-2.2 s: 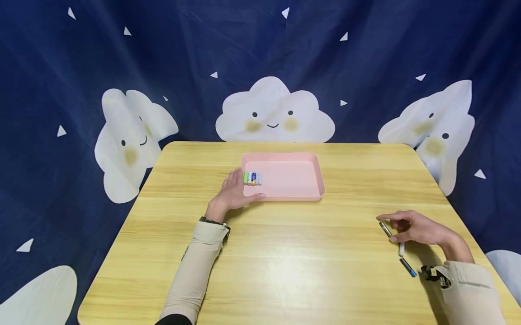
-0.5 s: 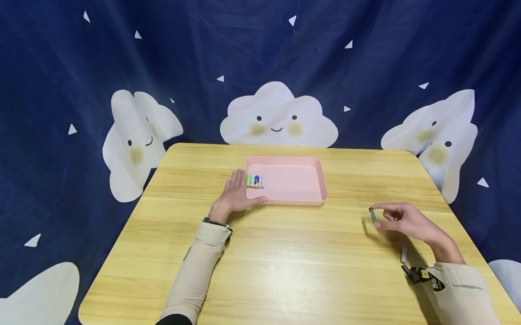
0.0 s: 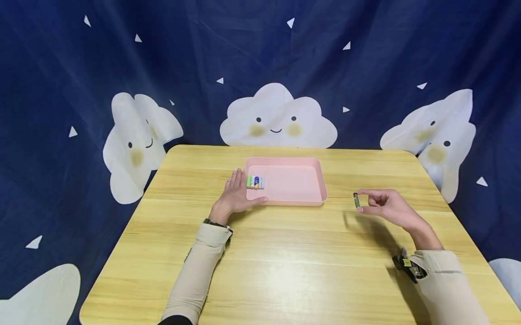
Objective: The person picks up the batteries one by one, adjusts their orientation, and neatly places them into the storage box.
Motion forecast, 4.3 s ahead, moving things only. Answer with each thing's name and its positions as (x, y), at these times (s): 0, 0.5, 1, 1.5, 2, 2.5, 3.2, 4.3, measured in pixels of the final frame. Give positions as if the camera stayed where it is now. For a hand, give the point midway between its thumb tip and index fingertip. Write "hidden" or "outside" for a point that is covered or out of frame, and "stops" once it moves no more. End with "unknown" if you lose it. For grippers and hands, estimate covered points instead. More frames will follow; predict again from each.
dark green battery: (357, 200) (335, 189) (312, 183) (291, 176) (278, 177) (271, 180) (268, 182) (266, 183)
right hand: (357, 202) (334, 191) (312, 183) (291, 177) (277, 178) (270, 181) (266, 184) (265, 186)

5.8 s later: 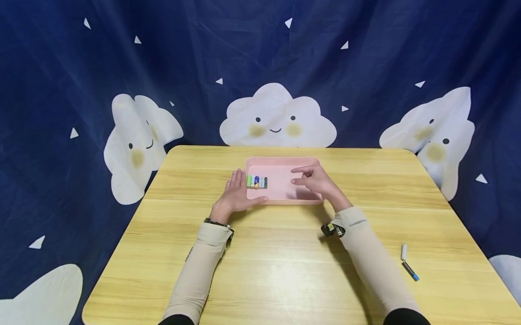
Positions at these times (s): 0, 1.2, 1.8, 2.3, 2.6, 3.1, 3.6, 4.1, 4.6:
white battery: (404, 252) (404, 252) (404, 252) (404, 252) (404, 252) (404, 249) (403, 247) (397, 235) (376, 213)
right hand: (291, 177) (378, 199) (407, 224) (404, 244) (403, 248) (402, 253) (399, 254) (394, 237) (375, 216)

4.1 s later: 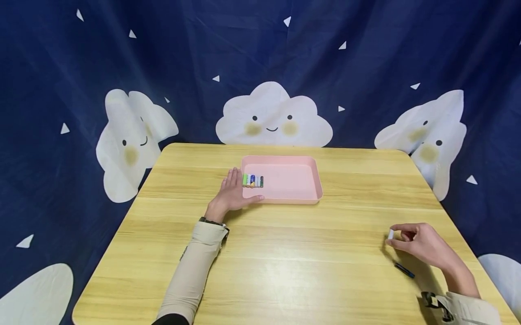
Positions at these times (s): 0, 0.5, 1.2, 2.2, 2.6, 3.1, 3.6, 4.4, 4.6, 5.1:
white battery: (391, 235) (371, 213) (344, 195) (296, 176) (283, 174) (273, 176) (267, 180) stops
right hand: (388, 237) (370, 216) (342, 195) (295, 177) (281, 175) (271, 177) (265, 182) stops

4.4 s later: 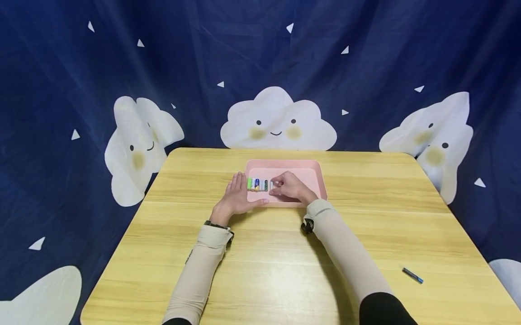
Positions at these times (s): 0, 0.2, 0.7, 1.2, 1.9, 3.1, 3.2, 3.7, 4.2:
right hand: (268, 188) (267, 186) (265, 186) (265, 187) (279, 176) (364, 195) (372, 199) (399, 228) (420, 260)

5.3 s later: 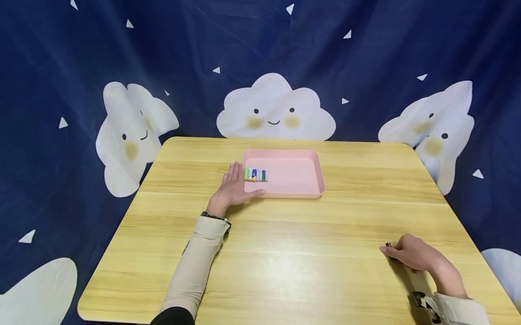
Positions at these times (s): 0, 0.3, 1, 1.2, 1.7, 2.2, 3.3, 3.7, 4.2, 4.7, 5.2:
black and blue battery: (388, 246) (381, 244) (353, 231) (345, 228) (341, 223) (334, 211) (288, 167) (278, 168) (274, 171) (272, 175) (269, 175)
right hand: (392, 257) (385, 254) (360, 237) (347, 230) (338, 229) (332, 215) (285, 170) (275, 169) (271, 174) (269, 178) (267, 177)

